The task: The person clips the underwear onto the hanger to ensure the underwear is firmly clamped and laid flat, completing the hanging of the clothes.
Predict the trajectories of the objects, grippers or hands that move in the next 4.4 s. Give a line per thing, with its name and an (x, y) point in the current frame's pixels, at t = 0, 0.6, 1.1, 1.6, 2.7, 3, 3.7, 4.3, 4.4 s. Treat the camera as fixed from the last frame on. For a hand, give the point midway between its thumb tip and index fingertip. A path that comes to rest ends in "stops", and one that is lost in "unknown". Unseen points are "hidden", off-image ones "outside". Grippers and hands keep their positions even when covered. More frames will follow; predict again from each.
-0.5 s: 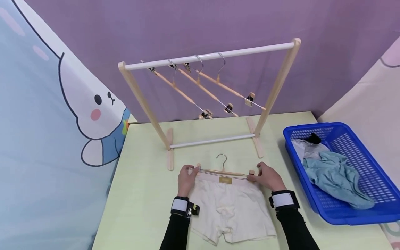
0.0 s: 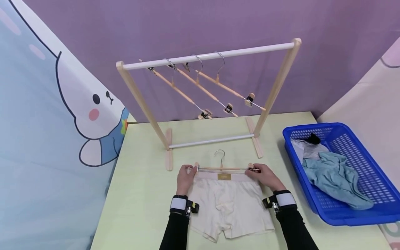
white boxer briefs: (227, 205) (227, 203) (226, 202) (228, 199) (230, 200) (229, 200) (241, 171) (255, 135) (258, 135)
wooden clip hanger: (222, 169) (224, 168) (225, 167) (229, 164) (231, 166) (230, 166) (245, 145) (260, 119) (263, 117)
left hand: (193, 167) (184, 161) (144, 124) (139, 92) stops
right hand: (247, 174) (247, 170) (249, 171) (251, 167) (253, 169) (252, 169) (266, 155) (280, 138) (282, 136)

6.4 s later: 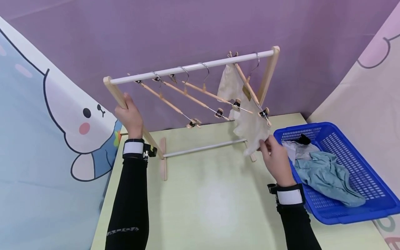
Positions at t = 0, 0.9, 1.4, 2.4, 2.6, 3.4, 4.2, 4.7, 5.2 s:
teal boxer briefs: (327, 177) (327, 177) (327, 177) (327, 177) (327, 177) (320, 176) (312, 176) (325, 186) hidden
left hand: (128, 100) (148, 125) (183, 165) (270, 200) (285, 203) (309, 201) stops
right hand: (261, 143) (259, 181) (266, 179) (310, 157) (319, 154) (309, 167) (313, 161) (320, 140) (315, 130)

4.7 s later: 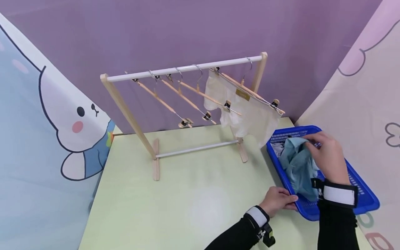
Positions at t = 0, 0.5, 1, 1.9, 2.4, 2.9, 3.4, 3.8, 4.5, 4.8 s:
teal boxer briefs: (299, 167) (294, 155) (267, 159) (243, 162) (243, 171) (244, 173) (229, 183) (216, 186) (207, 174) (210, 175)
left hand: (295, 198) (295, 199) (290, 197) (251, 179) (228, 178) (229, 174) (226, 170) (205, 172) (165, 169) (161, 173)
right hand: (304, 140) (299, 129) (272, 132) (264, 145) (265, 163) (255, 170) (223, 166) (228, 172) (251, 162) (261, 163)

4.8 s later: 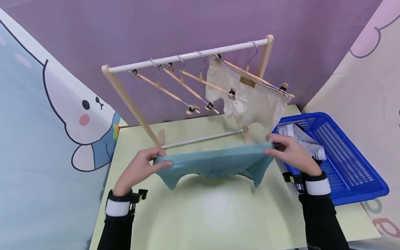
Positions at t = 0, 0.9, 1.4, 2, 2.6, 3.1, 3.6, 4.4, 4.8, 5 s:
teal boxer briefs: (216, 164) (217, 196) (213, 188) stops
left hand: (167, 163) (189, 188) (186, 185) (150, 139) (120, 94) (125, 88) stops
right hand: (267, 152) (235, 165) (230, 166) (230, 166) (229, 166) (230, 166) (230, 165) (233, 154) (237, 128) (239, 119)

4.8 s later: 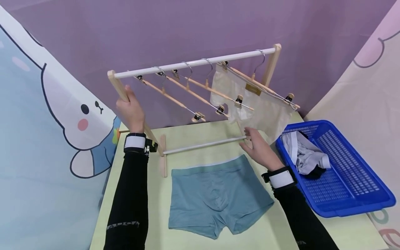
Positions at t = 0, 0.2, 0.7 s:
right hand: (241, 135) (243, 126) (242, 105)

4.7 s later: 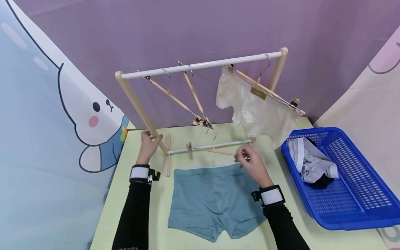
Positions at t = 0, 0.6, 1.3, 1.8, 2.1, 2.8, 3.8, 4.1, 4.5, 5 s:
teal boxer briefs: (217, 200) (217, 200) (217, 200) (217, 200) (229, 195) stops
wooden clip hanger: (214, 151) (213, 160) (211, 160) (214, 160) (210, 162) stops
left hand: (155, 132) (181, 159) (225, 156) (243, 161) (238, 161) (239, 159) (241, 154) stops
right hand: (236, 153) (233, 158) (233, 160) (238, 162) (244, 166) (243, 167) (246, 170) (246, 170) (245, 169) (242, 168)

